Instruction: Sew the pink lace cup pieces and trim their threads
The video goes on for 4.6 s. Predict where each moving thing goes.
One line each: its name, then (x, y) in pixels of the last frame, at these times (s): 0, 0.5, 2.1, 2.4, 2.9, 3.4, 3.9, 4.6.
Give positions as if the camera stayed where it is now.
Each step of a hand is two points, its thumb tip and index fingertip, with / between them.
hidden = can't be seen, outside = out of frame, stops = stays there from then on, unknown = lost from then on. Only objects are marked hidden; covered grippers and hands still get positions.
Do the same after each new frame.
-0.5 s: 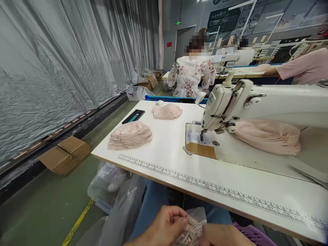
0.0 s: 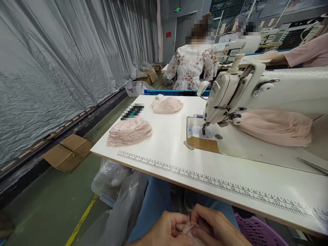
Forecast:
pink lace cup piece: (188, 234) (191, 231) (193, 240) (194, 243) (179, 232) (184, 242) (184, 241) outside
left hand: (204, 245)/(206, 239) (203, 244)/(205, 241) (180, 235)/(183, 240) (177, 239)/(179, 242) (165, 222)/(164, 226) outside outside outside

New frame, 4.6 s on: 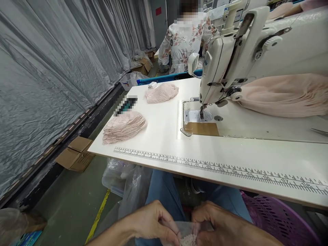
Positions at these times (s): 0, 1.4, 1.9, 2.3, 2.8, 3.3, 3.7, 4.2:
left hand: outside/(183, 243) outside/(183, 231) outside/(183, 244) outside outside outside outside outside/(186, 240)
right hand: outside/(196, 243) outside/(204, 241) unknown

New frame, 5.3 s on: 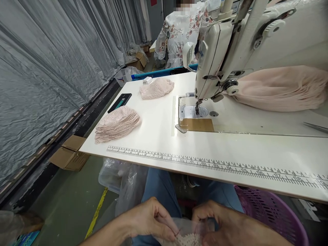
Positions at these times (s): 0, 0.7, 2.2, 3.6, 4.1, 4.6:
left hand: (180, 245)/(179, 235) (181, 243)/(180, 234) outside/(177, 229) outside/(184, 239) outside/(186, 235) outside/(184, 237)
right hand: outside/(197, 244) (198, 243)/(196, 244) outside outside unknown

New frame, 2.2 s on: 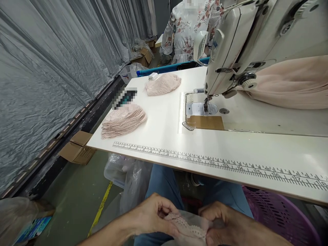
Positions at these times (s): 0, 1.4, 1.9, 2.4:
left hand: (185, 244)/(182, 226) outside/(189, 236) outside/(192, 233) outside/(190, 235)

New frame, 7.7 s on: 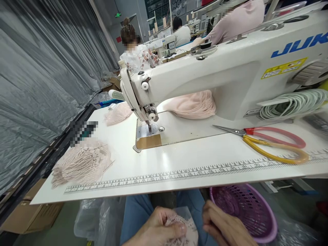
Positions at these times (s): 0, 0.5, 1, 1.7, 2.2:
pink lace cup piece: (181, 227) (182, 237) (176, 245) outside outside
left hand: (186, 227)/(187, 236) (186, 240)/outside (171, 235)/outside outside outside

